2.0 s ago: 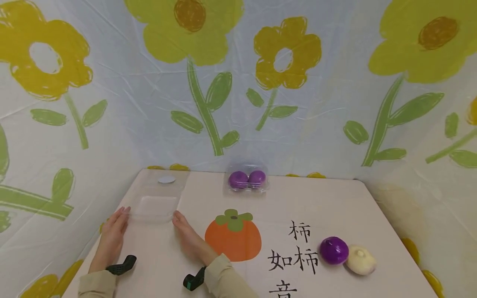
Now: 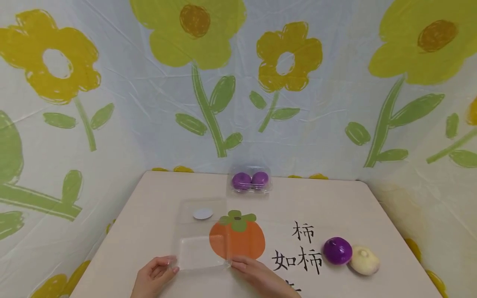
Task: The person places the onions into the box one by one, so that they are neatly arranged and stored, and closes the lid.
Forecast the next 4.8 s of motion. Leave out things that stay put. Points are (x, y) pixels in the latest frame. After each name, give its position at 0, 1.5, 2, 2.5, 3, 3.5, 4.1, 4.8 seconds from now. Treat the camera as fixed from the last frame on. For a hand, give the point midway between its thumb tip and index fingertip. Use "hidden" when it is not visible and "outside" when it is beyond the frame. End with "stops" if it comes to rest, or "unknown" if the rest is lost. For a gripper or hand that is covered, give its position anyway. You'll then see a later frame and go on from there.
clear plastic clamshell box with oval label: (203, 238) (250, 234) stops
purple onion: (338, 251) (338, 251) (338, 251) (338, 251) (332, 250) (319, 249) (316, 248) (315, 248)
left hand: (175, 267) (227, 259) (225, 249) (231, 245) (232, 248) (232, 248) (232, 249) (233, 254)
right hand: (233, 265) (288, 263) (311, 252) (349, 239) (340, 237) (321, 237) (315, 247) (315, 247)

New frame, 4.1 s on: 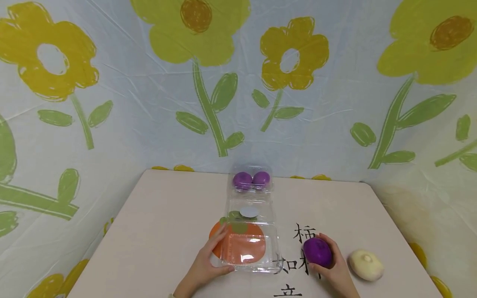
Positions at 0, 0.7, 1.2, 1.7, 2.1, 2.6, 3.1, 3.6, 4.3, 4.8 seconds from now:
purple onion: (317, 252) (317, 252) (317, 251) (316, 248) (311, 239) (303, 227) (292, 219) (274, 219) (249, 238) (242, 246)
right hand: (316, 250) (316, 250) (317, 250) (315, 245) (310, 237) (301, 226) (290, 219) (272, 219) (246, 240) (240, 249)

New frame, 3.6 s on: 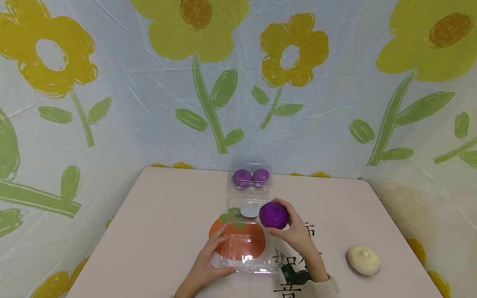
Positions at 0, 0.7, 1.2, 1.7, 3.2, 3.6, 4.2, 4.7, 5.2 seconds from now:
purple onion: (274, 216) (249, 235) (242, 242) stops
right hand: (271, 216) (246, 236) (240, 246) (238, 246) (241, 244) (242, 244) (250, 241) (284, 231) (342, 236)

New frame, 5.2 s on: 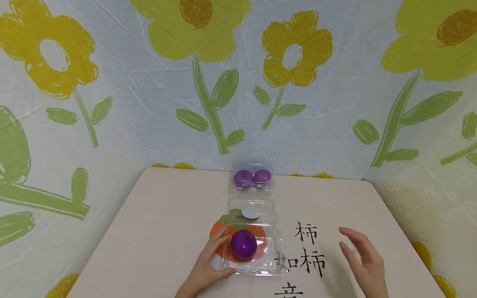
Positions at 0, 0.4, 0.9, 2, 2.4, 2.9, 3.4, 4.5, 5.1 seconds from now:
white onion: (367, 263) (367, 263) (368, 262) (367, 257) (358, 246) (339, 231) (316, 222) (272, 247) (266, 254)
right hand: (345, 239) (388, 246) (376, 255) (368, 252) (359, 241) (340, 227) (316, 220) (268, 249) (262, 251)

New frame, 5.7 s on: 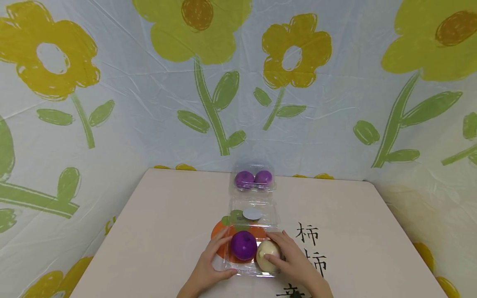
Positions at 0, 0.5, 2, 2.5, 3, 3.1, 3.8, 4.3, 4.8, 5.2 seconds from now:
clear plastic clamshell box with oval label: (253, 239) (254, 239) (254, 239) (255, 239) (255, 236) (254, 236) (254, 237) (255, 237) (256, 240) (257, 249)
right hand: (266, 246) (270, 252) (284, 225) (279, 229) (279, 227) (279, 228) (280, 230) (280, 230) (281, 231) (282, 235)

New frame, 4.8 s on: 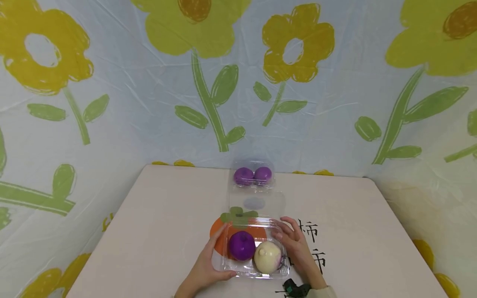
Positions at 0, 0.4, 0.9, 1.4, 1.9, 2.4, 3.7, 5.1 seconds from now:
clear plastic clamshell box with oval label: (255, 238) (256, 247) (256, 249) (254, 251) (254, 251) (254, 251) (254, 251) (254, 231)
purple onion: (241, 245) (241, 245) (241, 245) (241, 245) (241, 245) (241, 245) (241, 245) (242, 228)
white onion: (268, 257) (268, 257) (268, 257) (268, 257) (268, 257) (268, 257) (268, 257) (266, 236)
left hand: (232, 252) (230, 251) (233, 256) (225, 247) (225, 266) (234, 278) (214, 245) (233, 231)
right hand: (281, 228) (282, 233) (284, 235) (285, 237) (287, 263) (286, 281) (297, 247) (277, 232)

